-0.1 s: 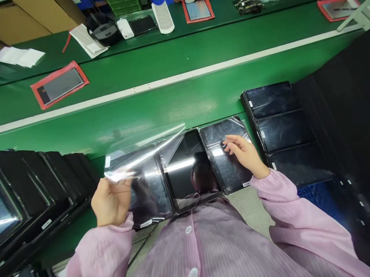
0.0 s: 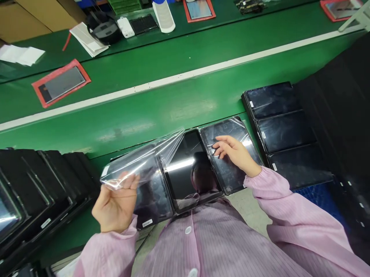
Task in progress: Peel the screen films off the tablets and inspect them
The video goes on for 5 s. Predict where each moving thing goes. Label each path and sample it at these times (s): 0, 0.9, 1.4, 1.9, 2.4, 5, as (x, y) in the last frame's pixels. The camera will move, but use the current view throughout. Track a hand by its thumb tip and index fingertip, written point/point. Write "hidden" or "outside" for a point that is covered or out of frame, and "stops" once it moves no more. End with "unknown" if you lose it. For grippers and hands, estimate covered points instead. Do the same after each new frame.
clear screen film with white label: (142, 160) (195, 190) (190, 162) (190, 162) (190, 162) hidden
clear screen film with white label: (230, 155) (230, 155) (236, 153) (241, 172) (233, 152) hidden
left hand: (110, 178)/(116, 189) (189, 189)/(190, 177) (222, 163)/(226, 157) (220, 177)/(217, 183) (203, 149)/(219, 142) outside/(35, 253)
right hand: (217, 142)/(214, 139) (212, 177)/(204, 179) (230, 119)/(227, 118) (283, 169)/(269, 170) (253, 162)/(246, 165) (38, 186)/(78, 180)

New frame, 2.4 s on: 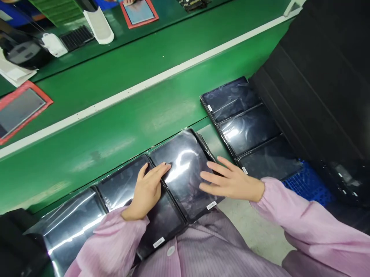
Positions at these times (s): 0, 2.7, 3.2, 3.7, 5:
wide stack of tablets layered with black foam: (14, 242) (14, 242) outside outside outside
left hand: (156, 177)/(172, 164) outside outside outside unknown
right hand: (211, 181)/(203, 187) outside/(2, 255) unknown

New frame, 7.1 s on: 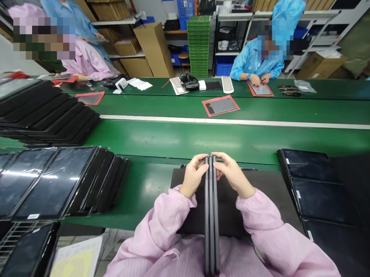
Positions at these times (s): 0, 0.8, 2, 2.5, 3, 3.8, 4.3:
bunch of grey tablets: (212, 212) (211, 206) (210, 207) (211, 209) (212, 207) (229, 231) (221, 214)
left hand: (208, 165)/(207, 157) (209, 171)/(207, 156) (208, 175)/(206, 155) (209, 174)/(207, 154) (202, 217)/(201, 188) (213, 176)/(226, 156) (207, 155)/(221, 146)
right hand: (212, 163)/(210, 155) (214, 171)/(210, 156) (208, 170)/(209, 157) (209, 175)/(211, 153) (223, 222)/(221, 202) (239, 185)/(226, 156) (232, 166)/(221, 143)

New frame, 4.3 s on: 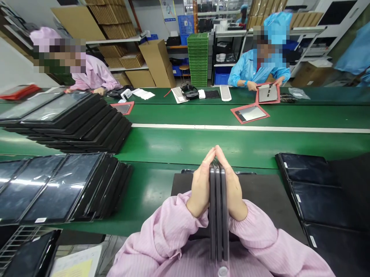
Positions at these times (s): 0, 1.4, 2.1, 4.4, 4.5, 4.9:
bunch of grey tablets: (219, 212) (209, 195) (216, 196) (230, 211) (228, 238) (234, 256)
left hand: (206, 158)/(218, 150) (198, 175)/(200, 162) (208, 177)/(208, 163) unknown
right hand: (228, 167)/(218, 147) (207, 167)/(204, 164) (212, 165)/(211, 168) (241, 187)/(238, 153) (235, 185)/(228, 157) (235, 196)/(230, 168)

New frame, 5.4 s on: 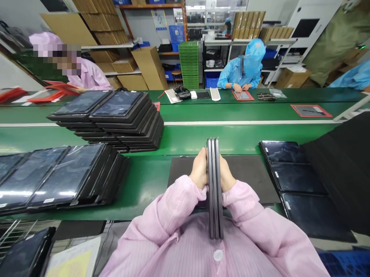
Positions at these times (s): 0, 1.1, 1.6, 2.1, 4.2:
bunch of grey tablets: (214, 189) (212, 173) (208, 177) (214, 188) (205, 181)
clear tablet back film: hidden hidden (209, 177) (163, 211) hidden
right hand: (211, 150)/(207, 154) (208, 173)/(208, 181) (229, 153)/(225, 148) (190, 219)/(189, 217) (238, 180)/(233, 186)

